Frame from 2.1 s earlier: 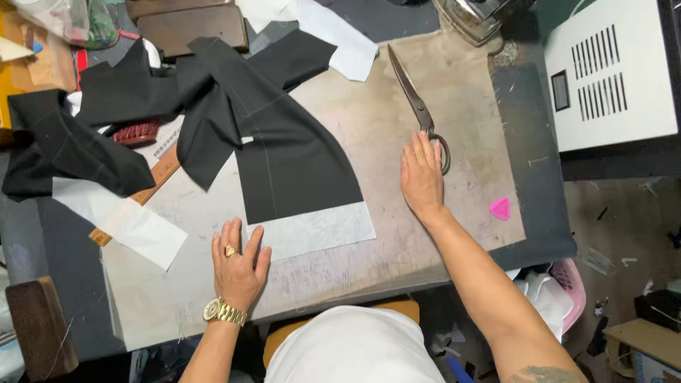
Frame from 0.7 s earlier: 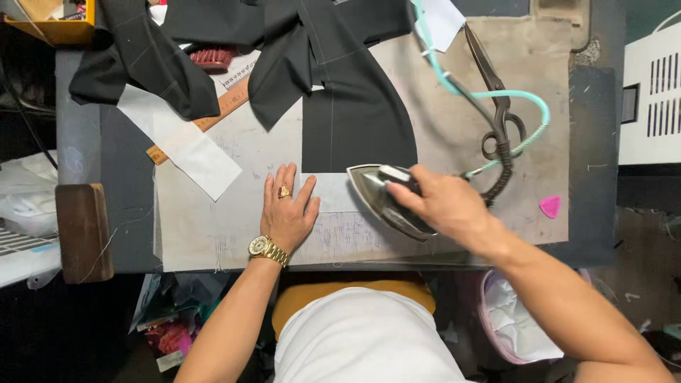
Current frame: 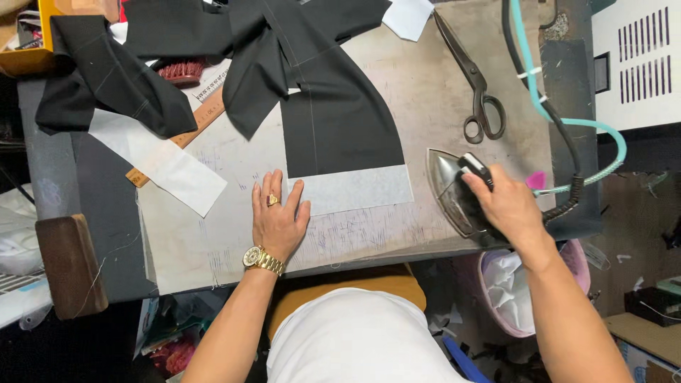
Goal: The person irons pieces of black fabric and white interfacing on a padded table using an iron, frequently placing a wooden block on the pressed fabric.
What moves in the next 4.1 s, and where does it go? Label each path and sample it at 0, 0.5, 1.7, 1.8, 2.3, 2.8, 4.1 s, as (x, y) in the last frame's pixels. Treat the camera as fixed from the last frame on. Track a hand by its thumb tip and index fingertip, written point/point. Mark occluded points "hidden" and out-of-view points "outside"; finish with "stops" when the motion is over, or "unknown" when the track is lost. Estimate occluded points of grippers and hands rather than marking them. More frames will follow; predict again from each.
steam iron: (464, 196) (453, 217) (487, 253) (461, 256) (363, 199) (312, 201) (313, 194)
dark wooden block: (71, 266) (71, 266) (406, 172) stops
left hand: (306, 201)/(301, 180) (132, 232)/(102, 221) (384, 179)/(401, 165) (344, 186)/(361, 177) (286, 219)/(298, 203) (237, 257)/(251, 250) (129, 236)/(119, 225)
right hand: (468, 176)/(485, 184) (459, 196)/(474, 211) (486, 238)/(489, 244) (463, 248)/(468, 249) (357, 193)/(378, 199) (299, 200)/(327, 203) (304, 189)/(335, 194)

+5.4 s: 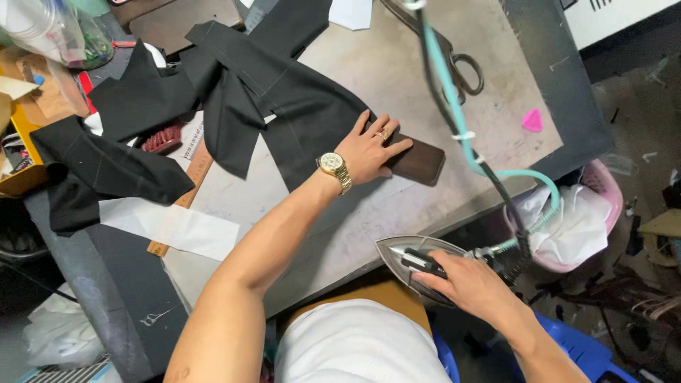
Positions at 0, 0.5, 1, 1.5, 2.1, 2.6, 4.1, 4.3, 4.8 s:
steam iron: (428, 268) (438, 213) (336, 210) (322, 225) (325, 220) (326, 217) (406, 235) (377, 201) (326, 196)
dark wooden block: (406, 155) (323, 200) (271, 150) (239, 277) (240, 289) (242, 289) (313, 247) (268, 290) (262, 294)
left hand: (390, 173)/(407, 143) (329, 219)/(316, 195) (272, 181)/(257, 155) (248, 299)/(226, 281) (256, 299)/(231, 291) (257, 298)/(233, 290) (318, 267)/(308, 246) (283, 307)/(263, 292) (271, 309)/(254, 297)
right hand: (417, 283)/(431, 272) (441, 225)/(443, 207) (324, 220)/(346, 210) (315, 255)/(337, 232) (314, 257)/(335, 236) (317, 257)/(336, 236) (413, 266)/(425, 240) (386, 227)/(401, 205) (329, 229)/(344, 201)

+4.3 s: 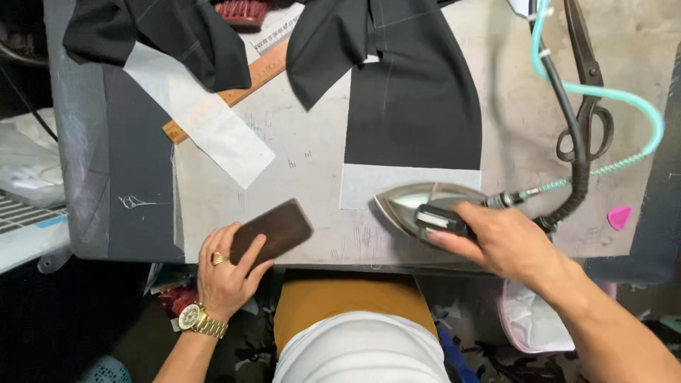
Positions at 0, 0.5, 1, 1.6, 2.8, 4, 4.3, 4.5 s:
steam iron: (438, 213) (392, 178) (383, 170) (380, 170) (452, 185) (468, 174) (488, 175) (543, 184)
dark wooden block: (268, 235) (266, 238) (266, 238) (266, 237) (329, 165) (326, 168) (339, 165) (422, 186)
left hand: (276, 261)/(266, 238) (264, 258)/(254, 237) (265, 259)/(255, 237) (264, 258)/(256, 236) (338, 191)/(331, 167) (338, 189)/(330, 168) (358, 193)/(348, 167) (436, 208)/(442, 181)
right hand: (435, 246)/(460, 231) (376, 215)/(407, 194) (362, 208)/(393, 188) (357, 206)/(389, 186) (428, 212)/(460, 198) (444, 200)/(479, 187) (472, 190)/(504, 185) (531, 184)/(559, 188)

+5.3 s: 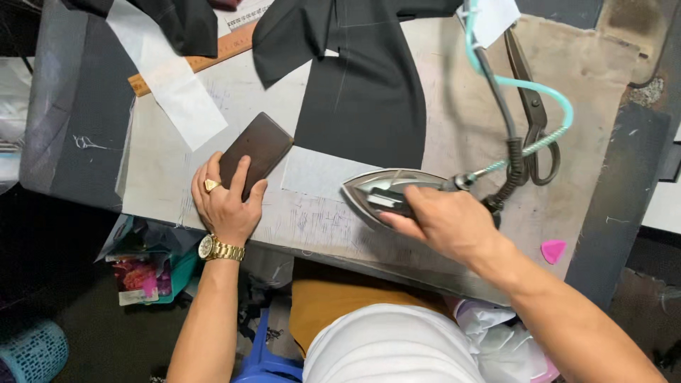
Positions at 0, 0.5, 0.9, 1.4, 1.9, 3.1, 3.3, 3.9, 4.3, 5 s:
steam iron: (402, 198) (385, 204) (388, 205) (465, 235) (499, 218) (512, 227) stops
dark wooden block: (253, 155) (252, 151) (254, 152) (385, 175) (271, 165) (212, 167) stops
black fabric panel: (367, 96) (367, 96) (367, 96) (367, 96) (367, 96) (391, 54) (397, 55) stops
black fabric panel: (289, 37) (289, 37) (289, 37) (289, 37) (289, 37) outside hidden (237, 282) (384, 233) (348, 220)
left hand: (264, 179)/(246, 158) (264, 176)/(245, 156) (265, 177)/(247, 157) (383, 202)/(381, 178) (287, 190)/(272, 167) outside unknown
right hand: (391, 217)/(413, 202) (358, 224)/(392, 217) (362, 227)/(395, 220) (460, 244)/(489, 251) (509, 178)/(530, 164) outside outside (387, 267)/(376, 244) (337, 348)/(345, 329) (376, 260)/(402, 244)

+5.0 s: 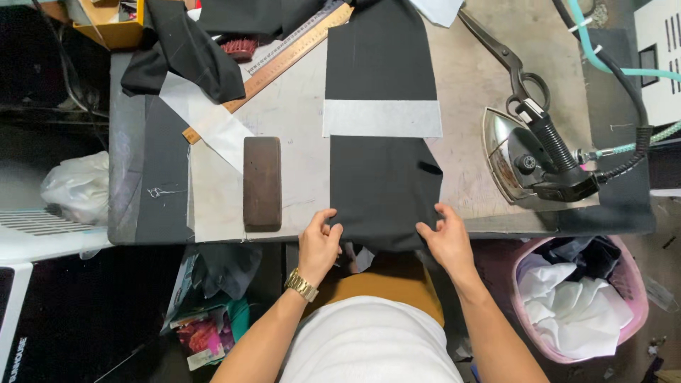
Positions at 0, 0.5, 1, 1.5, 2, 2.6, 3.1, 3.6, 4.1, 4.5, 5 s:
white interfacing strip: (208, 119) (208, 119) (207, 119) (352, 246) (391, 170) (391, 163) (392, 162) (393, 159) (383, 131) (380, 165) (384, 190)
left hand: (338, 225)/(335, 212) (365, 208)/(364, 185) (221, 131)/(215, 139) (356, 234)/(360, 240) (336, 177)/(340, 174) (326, 171)/(320, 173) (331, 167)/(331, 173) (321, 157)/(327, 170) (412, 168)/(421, 155) (354, 155)/(349, 155) (338, 183)/(337, 182)
right hand: (418, 223)/(436, 205) (384, 198)/(390, 183) (405, 181)/(413, 171) (359, 237)/(365, 197) (440, 188)/(428, 178) (436, 183)/(442, 177) (437, 174)/(447, 168) (452, 168)/(451, 163) (413, 196)/(419, 177) (404, 196)/(411, 154) (412, 208)/(408, 188)

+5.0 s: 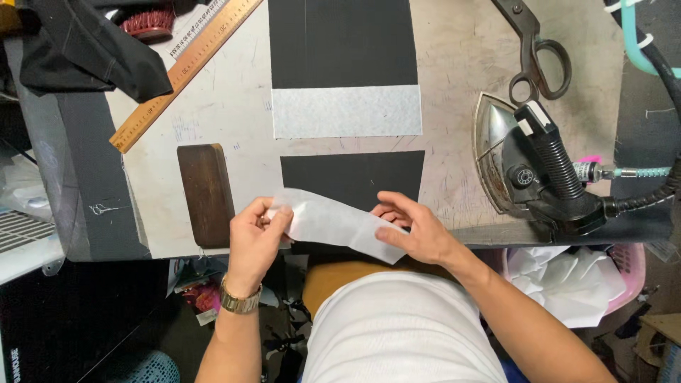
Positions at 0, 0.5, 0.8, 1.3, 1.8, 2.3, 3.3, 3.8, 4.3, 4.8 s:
steam iron: (527, 165) (527, 165) (527, 165) (527, 165) (527, 165) (527, 165) (527, 165) (527, 165) (515, 164) (407, 182)
white interfacing strip: (338, 223) (334, 230) (326, 252) (345, 190) (350, 181) (337, 182) (348, 174) (335, 183) stops
left hand: (287, 212)/(287, 208) (294, 208)/(298, 209) (317, 237)/(325, 233) (289, 184)/(292, 188) (291, 183)/(286, 196) (289, 183)/(282, 197) (296, 183)/(287, 161) stops
right hand: (378, 232)/(376, 202) (380, 189)/(377, 186) (416, 253)/(410, 236) (416, 177)/(429, 161) (417, 172)/(440, 151) (418, 169)/(440, 151) (424, 170)/(432, 153) (410, 193)/(418, 174) (517, 150)/(519, 143) (382, 198)/(415, 185)

